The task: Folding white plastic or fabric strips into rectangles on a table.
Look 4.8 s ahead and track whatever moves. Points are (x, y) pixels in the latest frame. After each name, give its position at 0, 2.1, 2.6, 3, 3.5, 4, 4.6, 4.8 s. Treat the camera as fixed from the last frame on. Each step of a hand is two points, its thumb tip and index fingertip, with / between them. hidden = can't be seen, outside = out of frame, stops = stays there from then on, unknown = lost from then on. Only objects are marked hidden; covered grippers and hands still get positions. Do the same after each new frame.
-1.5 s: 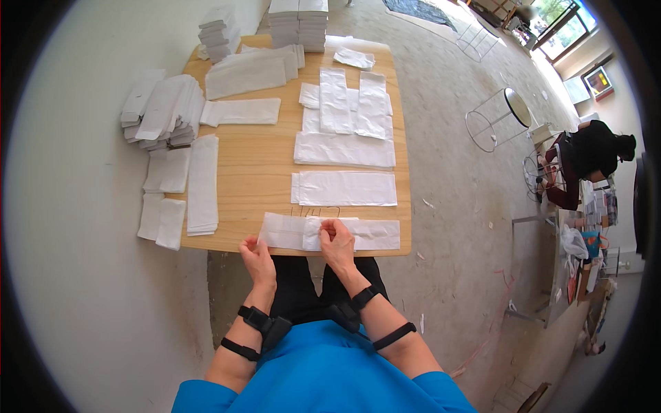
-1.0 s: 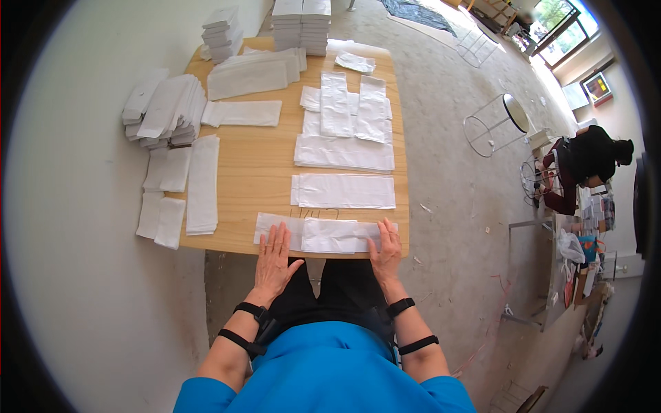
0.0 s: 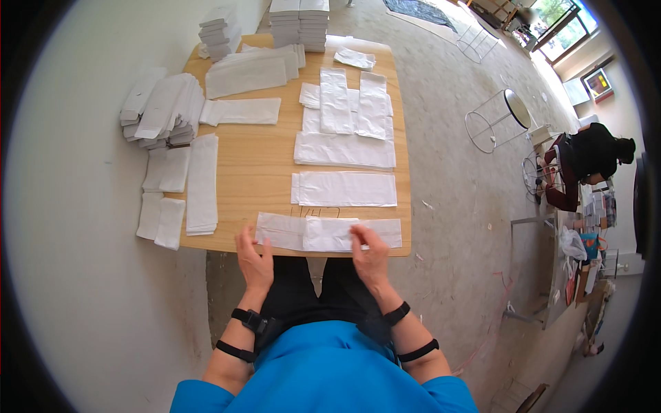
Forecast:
white folded plastic strip bundle: (329, 233) (331, 234) (347, 233) stops
left hand: (272, 241)/(252, 225) (266, 235)/(259, 238) (325, 248)/(320, 242) (314, 243)/(316, 236) (310, 242)/(313, 235) (319, 250)/(319, 219) (309, 238)/(302, 242) (307, 236)/(301, 242)
right hand: (355, 238)/(356, 226) (320, 234)/(319, 228) (325, 235)/(328, 232) (351, 230)/(353, 226) (351, 234)/(358, 225) (356, 243)/(362, 215) (329, 249)/(330, 235) (327, 246)/(328, 237)

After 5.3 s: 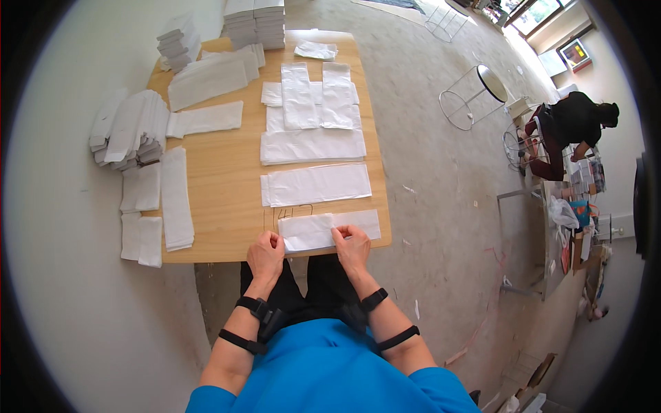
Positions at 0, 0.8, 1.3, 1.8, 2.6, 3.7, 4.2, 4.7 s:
left hand: (280, 238)/(277, 242) (287, 228)/(288, 227) (283, 226)/(285, 223) (279, 221)/(288, 227) (281, 215)/(287, 219) (281, 235)/(282, 232) (287, 241)/(288, 236) (288, 240)/(289, 235)
right hand: (336, 229)/(339, 231) (334, 227)/(337, 229) (331, 219)/(328, 221) (332, 213)/(323, 213) (345, 235)/(345, 235) (335, 233)/(342, 236) (338, 236)/(341, 238) (336, 238)/(340, 242)

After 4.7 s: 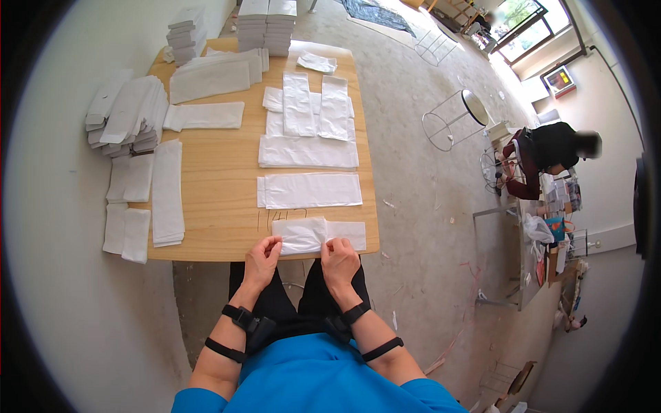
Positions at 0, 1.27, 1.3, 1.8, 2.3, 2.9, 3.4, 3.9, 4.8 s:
white folded plastic strip bundle: (316, 235) (305, 233) (307, 233) (319, 238) (319, 238) (296, 236) (294, 238) (295, 235) (302, 238)
left hand: (279, 244)/(279, 239) (290, 237)/(285, 242) (291, 237)/(286, 243) (287, 240)/(281, 244) (278, 239)/(275, 245) (228, 233)/(225, 229) (262, 245)/(260, 241) (276, 248)/(276, 239) (309, 259)/(312, 240)
right hand: (325, 244)/(330, 248) (300, 249)/(307, 242) (310, 245)/(319, 240) (368, 237)/(375, 229) (332, 237)/(329, 227) (280, 243)/(289, 238) (279, 245)/(287, 241) (348, 233)/(349, 234) (369, 238)/(369, 242)

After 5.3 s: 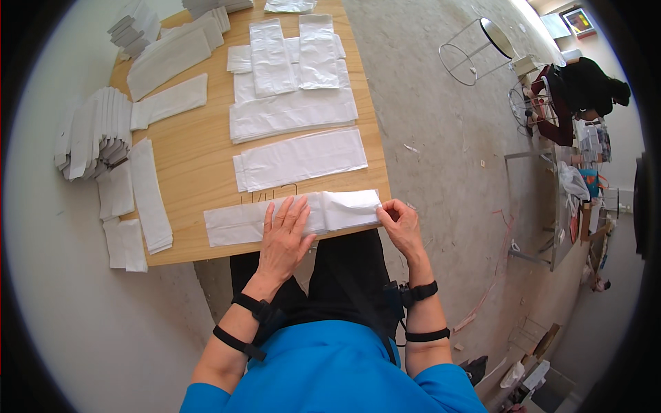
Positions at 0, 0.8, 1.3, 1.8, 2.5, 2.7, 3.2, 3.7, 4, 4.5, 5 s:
left hand: (310, 235)/(307, 211) (317, 243)/(311, 212) (234, 228)/(241, 223) (292, 230)/(297, 220) (298, 229)/(311, 215) (268, 214)/(273, 205) (252, 220)/(247, 199) (269, 226)/(259, 201) (268, 224)/(255, 223) (269, 225)/(263, 228) (266, 225)/(260, 228)
right hand: (380, 208)/(382, 213) (379, 209)/(381, 212) (325, 220)/(329, 220) (345, 219)/(348, 221) (355, 215)/(359, 215) (310, 229)/(313, 228) (348, 218)/(350, 206) (359, 217)/(348, 195) (361, 216)/(342, 200) (336, 216)/(341, 216) (336, 212)/(340, 210)

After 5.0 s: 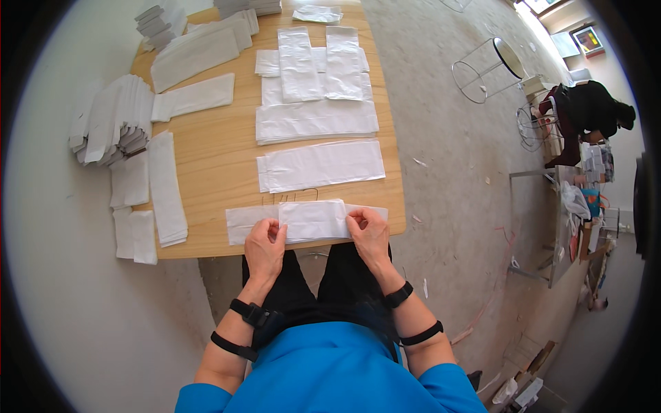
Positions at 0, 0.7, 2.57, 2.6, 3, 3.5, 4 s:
white folded plastic strip bundle: (310, 221) (308, 222) (311, 222) (311, 222) (330, 221) (335, 220) (336, 219)
left hand: (284, 227)/(277, 229) (282, 228)/(277, 226) (233, 229)/(230, 232) (232, 229)/(229, 231) (295, 234)/(287, 229) (298, 239)/(299, 227) (295, 237)/(298, 227)
right hand: (352, 218)/(355, 217) (381, 208)/(390, 199) (318, 222)/(316, 213) (316, 222)/(315, 214) (302, 223)/(304, 226) (336, 211)/(338, 212) (343, 220)/(351, 208)

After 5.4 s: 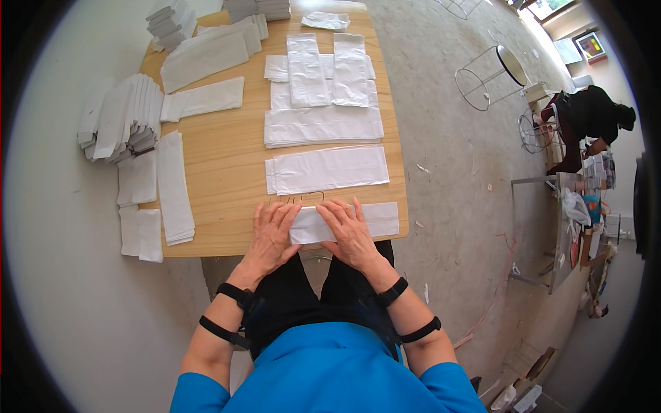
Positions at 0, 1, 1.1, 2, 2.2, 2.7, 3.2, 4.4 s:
long white plastic strip: (330, 168) (330, 168) (330, 169) (315, 170) (305, 186) (293, 222) stops
left hand: (299, 248)/(299, 205) (258, 191)/(263, 192) (258, 181)/(263, 182) (270, 172)/(278, 169) (236, 190)/(242, 186) (233, 215)/(237, 216) (236, 212)/(238, 213) (336, 234)/(337, 226)
right hand: (326, 245)/(320, 206) (304, 180)/(312, 174) (305, 178)/(311, 174) (358, 160)/(339, 153) (362, 175)/(356, 167) (345, 212)/(346, 209) (339, 214)/(345, 208) (343, 233)/(353, 225)

